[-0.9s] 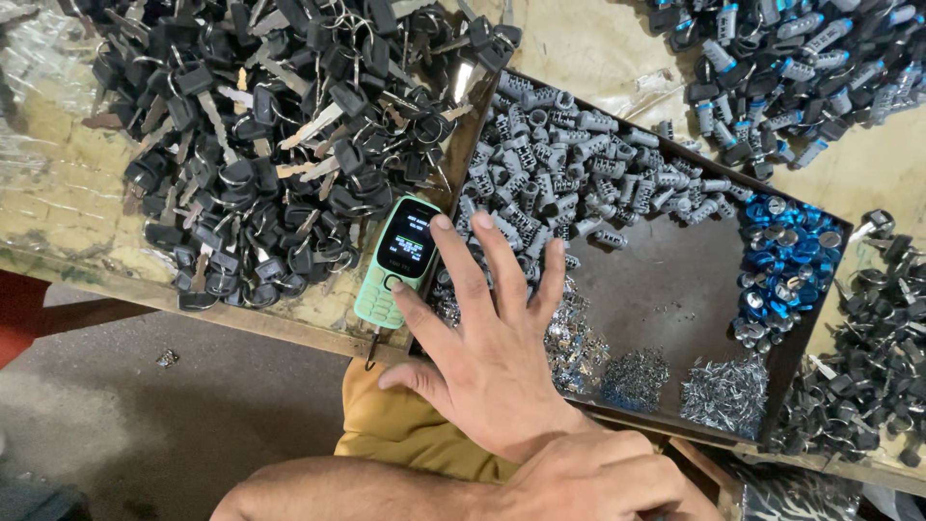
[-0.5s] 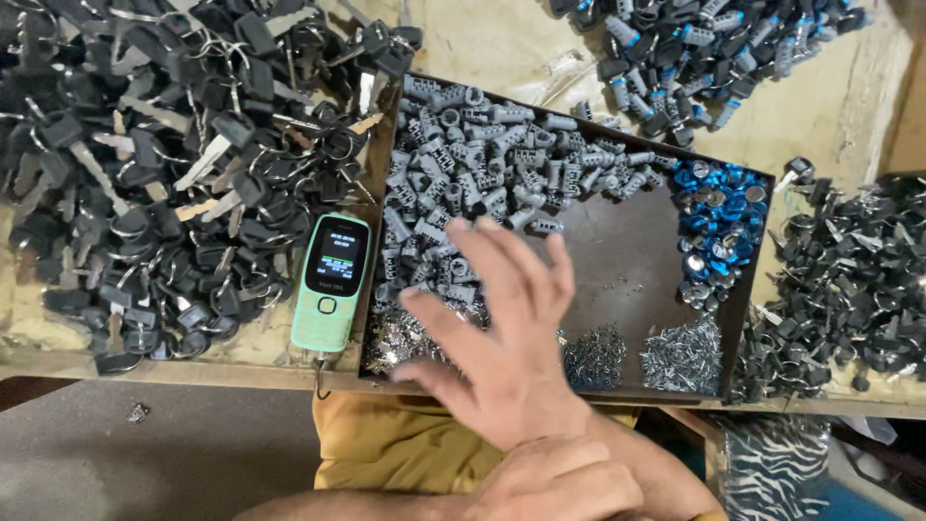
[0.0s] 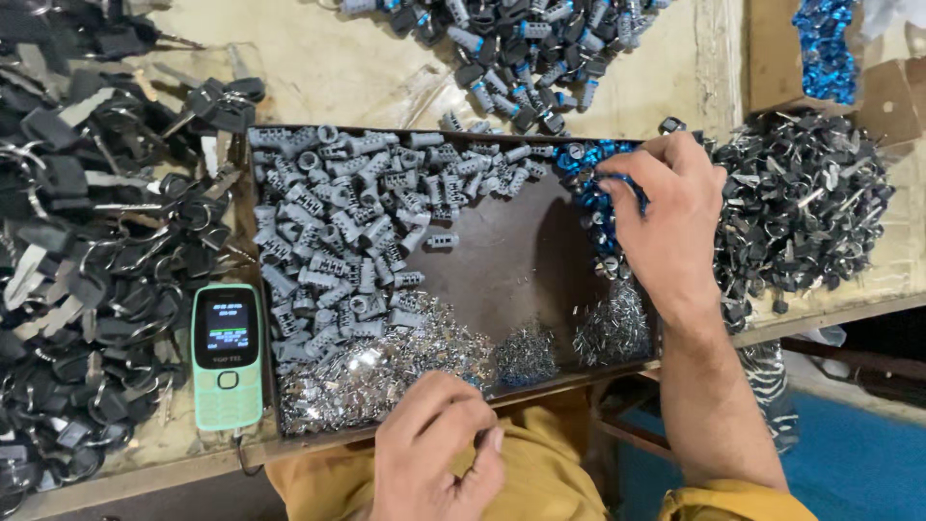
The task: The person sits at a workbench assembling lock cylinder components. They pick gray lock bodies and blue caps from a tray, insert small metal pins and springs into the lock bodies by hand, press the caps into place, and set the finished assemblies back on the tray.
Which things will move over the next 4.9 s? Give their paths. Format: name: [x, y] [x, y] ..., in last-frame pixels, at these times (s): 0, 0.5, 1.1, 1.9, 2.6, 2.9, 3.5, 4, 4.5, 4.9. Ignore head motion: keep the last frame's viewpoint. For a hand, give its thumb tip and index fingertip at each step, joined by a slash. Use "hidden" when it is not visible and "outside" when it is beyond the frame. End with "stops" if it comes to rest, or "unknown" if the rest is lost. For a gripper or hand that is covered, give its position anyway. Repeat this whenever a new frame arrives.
blue lock cap: hidden hidden [502, 377] [485, 381] [471, 384] [482, 371] [481, 375] [481, 378] [470, 389] [504, 420]
pair of black-headed keys on a ring: hidden hidden hidden hidden [797, 275] [584, 392] [535, 381] [498, 373] [561, 358] [578, 375]
left hand: [494, 429]/[482, 421] [487, 422]/[476, 408] [506, 400]/[492, 388] [471, 412]/[481, 387] [470, 386]/[477, 369] [486, 379]/[491, 357] [481, 410]/[508, 371] [474, 381]/[474, 356] [458, 384]/[472, 383] [487, 408]/[502, 410]
right hand: [600, 184]/[602, 170] [575, 191]/[577, 179] [513, 385]/[499, 359] [474, 413]/[491, 379] [778, 297]/[783, 293] [607, 379]/[585, 364] [518, 402]/[537, 389] [509, 377]/[482, 333] [509, 414]/[507, 359] [491, 450]/[512, 388]

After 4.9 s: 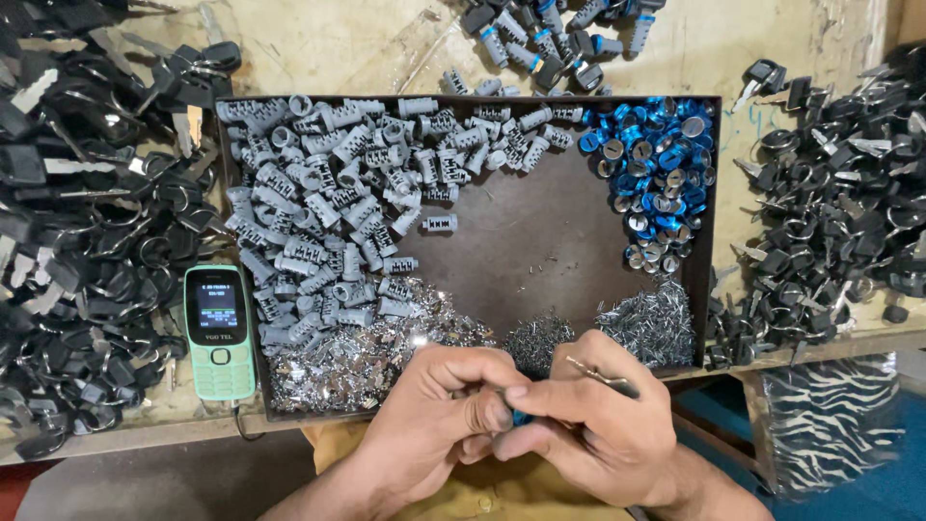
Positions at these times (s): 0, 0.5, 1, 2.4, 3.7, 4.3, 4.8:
gray lock body: [471, 375] [472, 379] [497, 407] [505, 215] stops
blue lock cap: [518, 417] [489, 389] [510, 408] [524, 216] stops
pair of black-headed keys on a ring: [608, 381] [524, 396] [525, 423] [552, 209] stops
left hand: [498, 405]/[519, 404] [481, 389]/[492, 377] [486, 404]/[503, 385] [326, 414]/[325, 379] [445, 447]/[442, 431] [476, 441]/[465, 433] [471, 422]/[459, 420]
right hand: [500, 446]/[527, 386] [547, 394]/[516, 340] [498, 461]/[487, 329] [428, 370]/[417, 360] [473, 448]/[454, 440] [475, 464]/[487, 431] [546, 273]/[545, 261]

